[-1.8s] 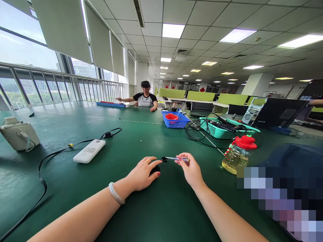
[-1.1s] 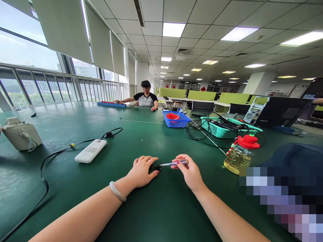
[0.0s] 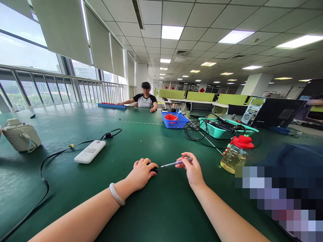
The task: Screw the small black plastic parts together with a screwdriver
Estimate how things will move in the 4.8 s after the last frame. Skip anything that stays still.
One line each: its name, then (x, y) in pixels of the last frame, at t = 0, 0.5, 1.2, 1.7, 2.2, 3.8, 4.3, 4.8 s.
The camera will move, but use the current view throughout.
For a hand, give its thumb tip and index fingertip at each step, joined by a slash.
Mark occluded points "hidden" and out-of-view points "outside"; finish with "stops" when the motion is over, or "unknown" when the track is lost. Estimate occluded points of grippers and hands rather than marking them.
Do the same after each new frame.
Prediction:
black plastic housing: (154, 169) (146, 170) (91, 168) (82, 165) (81, 171) (85, 170) stops
left hand: (155, 171)/(158, 169) (146, 172)/(149, 170) (93, 169)/(96, 165) (80, 160)/(85, 158) (72, 165)/(81, 160) (78, 168)/(85, 157) unknown

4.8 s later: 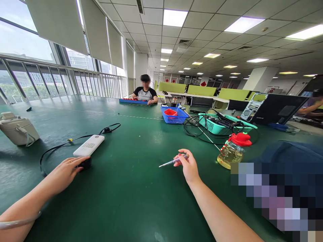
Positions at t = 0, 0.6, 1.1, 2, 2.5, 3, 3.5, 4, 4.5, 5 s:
slim silver screwdriver: (174, 161) (173, 161) (173, 161) (168, 183) (162, 184) (158, 187) stops
black plastic housing: (85, 163) (84, 164) (85, 165) (158, 161) (157, 164) stops
left hand: (82, 166)/(88, 158) (83, 166)/(88, 157) (85, 167)/(88, 159) (158, 163)/(160, 160) (156, 168)/(161, 158) stops
right hand: (178, 153)/(179, 152) (179, 152)/(179, 152) (178, 153)/(179, 152) (157, 180)/(166, 188) (152, 189)/(160, 191) (148, 188)/(155, 191) (148, 185)/(158, 186) (149, 184)/(157, 188) (150, 186)/(157, 189) (152, 183)/(157, 188)

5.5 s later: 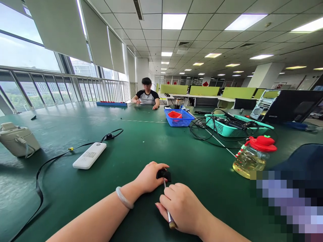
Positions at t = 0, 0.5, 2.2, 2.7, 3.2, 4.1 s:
slim silver screwdriver: (168, 203) (168, 203) (192, 160) (185, 173) (185, 172) (186, 175)
right hand: (161, 201)/(168, 207) (161, 200)/(168, 207) (189, 160)/(187, 161) (179, 168)/(180, 178) (185, 169)/(184, 173) (184, 172)/(184, 178)

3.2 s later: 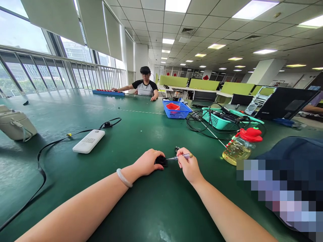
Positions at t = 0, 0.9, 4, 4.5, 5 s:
left hand: (163, 168)/(165, 158) (164, 168)/(165, 159) (157, 158)/(160, 154) (157, 158)/(159, 154) (153, 158)/(161, 152)

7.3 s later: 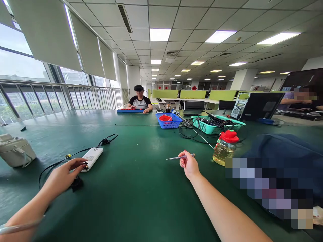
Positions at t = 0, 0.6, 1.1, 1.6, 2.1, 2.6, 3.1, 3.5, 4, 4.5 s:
slim silver screwdriver: (181, 157) (181, 156) (180, 156) (180, 157) (176, 163) (174, 165) stops
black plastic housing: (77, 184) (78, 184) (78, 183) (75, 180) (78, 179) (80, 179) (82, 181) (82, 181) (82, 180) (83, 179)
left hand: (85, 165)/(86, 162) (81, 174)/(81, 169) (83, 177)/(83, 173) (83, 179)/(84, 174) (88, 178)/(89, 175) (72, 178)/(75, 171) (75, 173)/(78, 168) (81, 179)/(84, 172) (84, 180)/(86, 172) (87, 179)/(90, 172)
right hand: (183, 150)/(180, 157) (184, 149)/(181, 156) (183, 149)/(180, 156) (183, 149)/(180, 156) (174, 152)/(174, 167) (171, 155)/(173, 170) stops

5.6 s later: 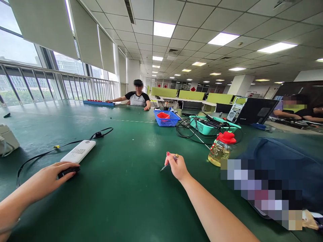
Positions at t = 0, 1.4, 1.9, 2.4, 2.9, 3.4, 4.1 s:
slim silver screwdriver: (169, 163) (169, 163) (169, 163) (169, 163) (162, 168) (160, 176) (147, 186)
black plastic housing: (70, 172) (73, 170) (144, 169) (151, 166) stops
left hand: (74, 171)/(79, 165) (73, 170)/(78, 165) (144, 173)/(150, 161) (151, 170)/(155, 156) (151, 169)/(153, 162) (150, 169)/(153, 163) (148, 168)/(152, 161)
right hand: (167, 153)/(167, 167) (167, 153)/(167, 167) (168, 152)/(167, 166) (167, 153)/(167, 167) (157, 165)/(157, 172) (150, 175)/(158, 183) (136, 185)/(146, 185)

